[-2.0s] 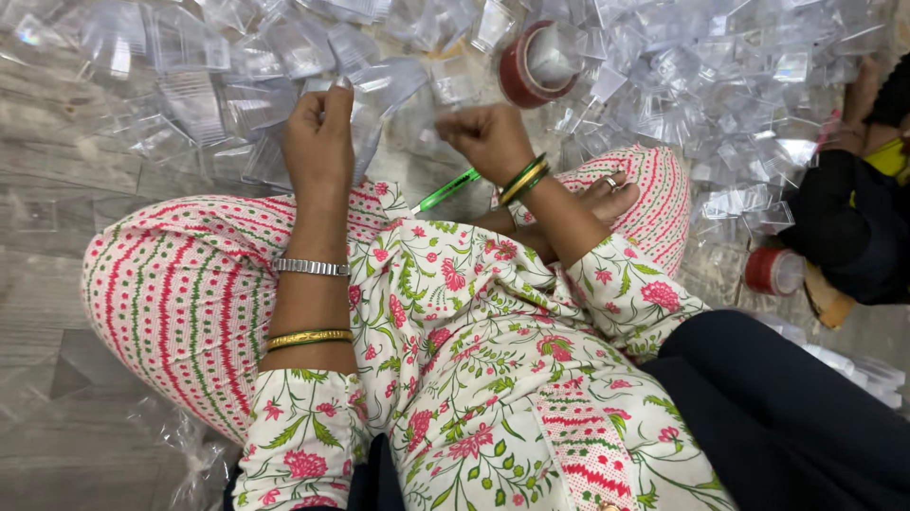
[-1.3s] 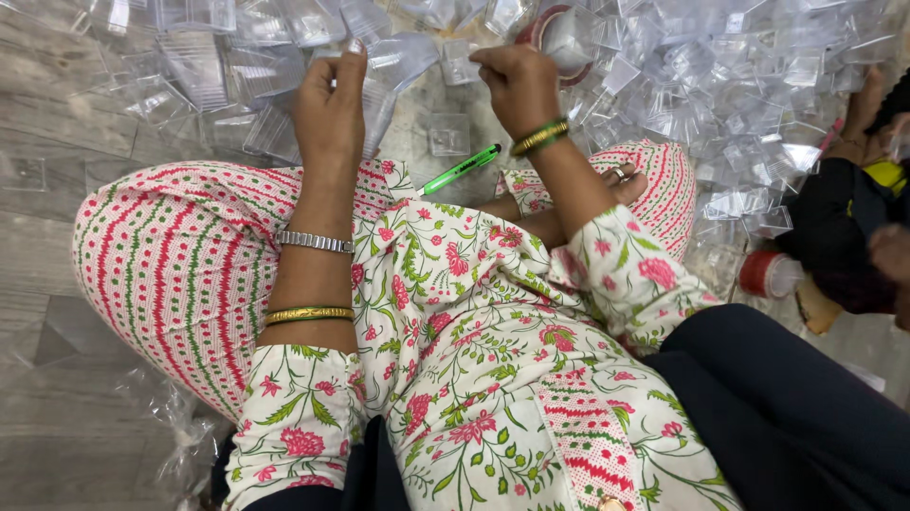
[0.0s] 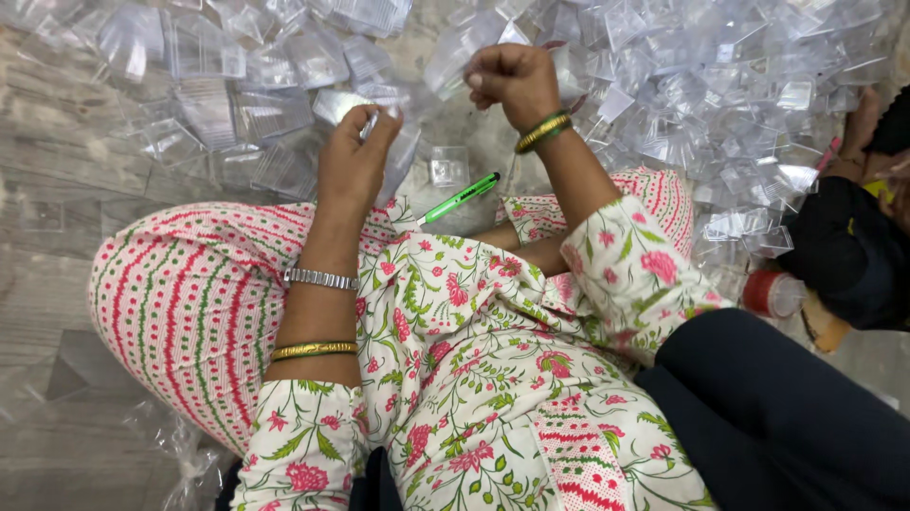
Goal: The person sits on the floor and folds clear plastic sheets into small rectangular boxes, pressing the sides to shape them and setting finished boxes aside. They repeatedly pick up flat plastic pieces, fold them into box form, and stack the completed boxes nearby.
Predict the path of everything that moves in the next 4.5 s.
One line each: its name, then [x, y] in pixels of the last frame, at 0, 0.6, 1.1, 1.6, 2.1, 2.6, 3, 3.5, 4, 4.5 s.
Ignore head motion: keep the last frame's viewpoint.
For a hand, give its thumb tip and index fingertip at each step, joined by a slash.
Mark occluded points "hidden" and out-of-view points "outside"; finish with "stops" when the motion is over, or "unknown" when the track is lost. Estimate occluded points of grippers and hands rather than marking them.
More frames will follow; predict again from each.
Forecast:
stack of clear plastic boxes: [395, 153] [398, 164] [401, 174] [378, 149] [367, 145] [368, 146] [368, 146] [385, 161] [409, 147] [382, 147]
small clear plastic box: [449, 168] [449, 168] [449, 168] [449, 168] [449, 168] [437, 183] [434, 175] hidden hidden hidden
small clear plastic box: [455, 60] [468, 88] [427, 153] hidden hidden hidden hidden hidden hidden hidden
small clear plastic box: hidden hidden hidden hidden [458, 134] [458, 134] [458, 134] [461, 127] [430, 129] hidden
small clear plastic box: hidden hidden hidden hidden hidden hidden hidden hidden [471, 36] [467, 56]
left hand: [395, 115]/[395, 122] [399, 125]/[411, 117] [413, 129]/[417, 117] [361, 99]/[366, 91] [344, 89]/[351, 83] [346, 88]/[354, 83] [350, 87]/[356, 87] [383, 112]/[382, 112] [433, 166]/[396, 110] [388, 105]/[360, 77]
right hand: [468, 73]/[465, 65] [495, 109]/[493, 98] [453, 158]/[433, 151] [506, 70]/[480, 42] [482, 105]/[483, 97] [449, 184]/[440, 171] [451, 168]/[448, 158] [460, 110]/[458, 98] [450, 133]/[435, 126] [454, 60]/[466, 24]

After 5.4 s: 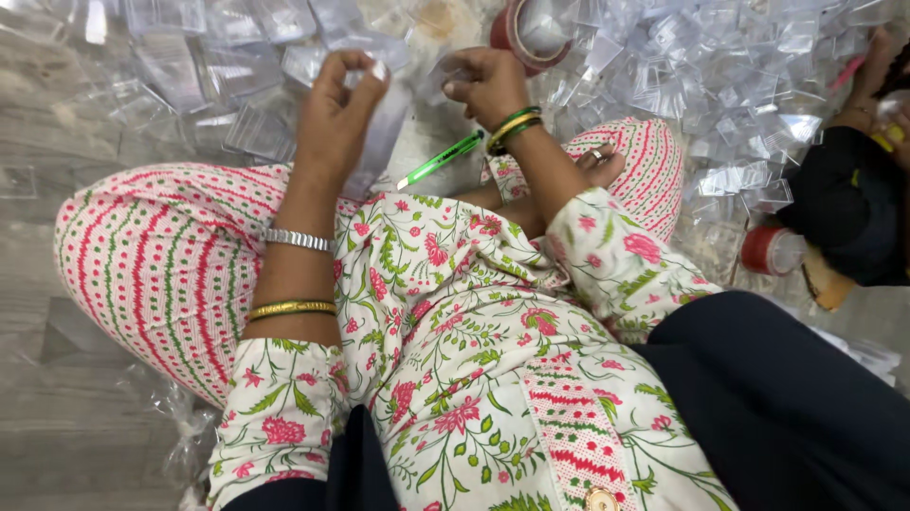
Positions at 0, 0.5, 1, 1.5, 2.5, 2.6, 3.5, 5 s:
stack of clear plastic boxes: [378, 135] [410, 127] [416, 128] [399, 133] [541, 192] [557, 201] [619, 214] hidden
small clear plastic box: [445, 78] [446, 112] [453, 115] hidden hidden hidden hidden hidden
left hand: [384, 74]/[378, 68] [432, 141]/[429, 76] [434, 131]/[436, 84] [398, 87]/[405, 57] [495, 101]/[570, 129] [522, 113]/[586, 140] [555, 253]/[545, 177] [436, 126]/[406, 69]
right hand: [446, 85]/[440, 62] [467, 114]/[447, 103] [475, 108]/[452, 101] [486, 75]/[482, 72] [500, 287]/[644, 148] [516, 294]/[672, 167] [609, 268]/[616, 157] unknown

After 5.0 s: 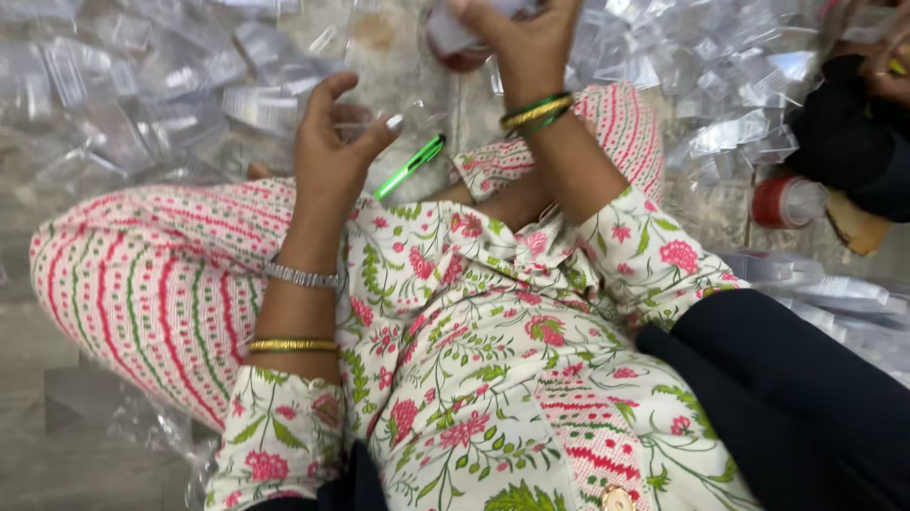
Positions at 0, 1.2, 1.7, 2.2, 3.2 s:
stack of clear plastic boxes: hidden [380, 114] [461, 140] [623, 156] hidden
left hand: [391, 129]/[351, 78] [332, 74]/[383, 82] [425, 113]/[455, 140] [576, 186]/[567, 121] [373, 66]/[356, 31]

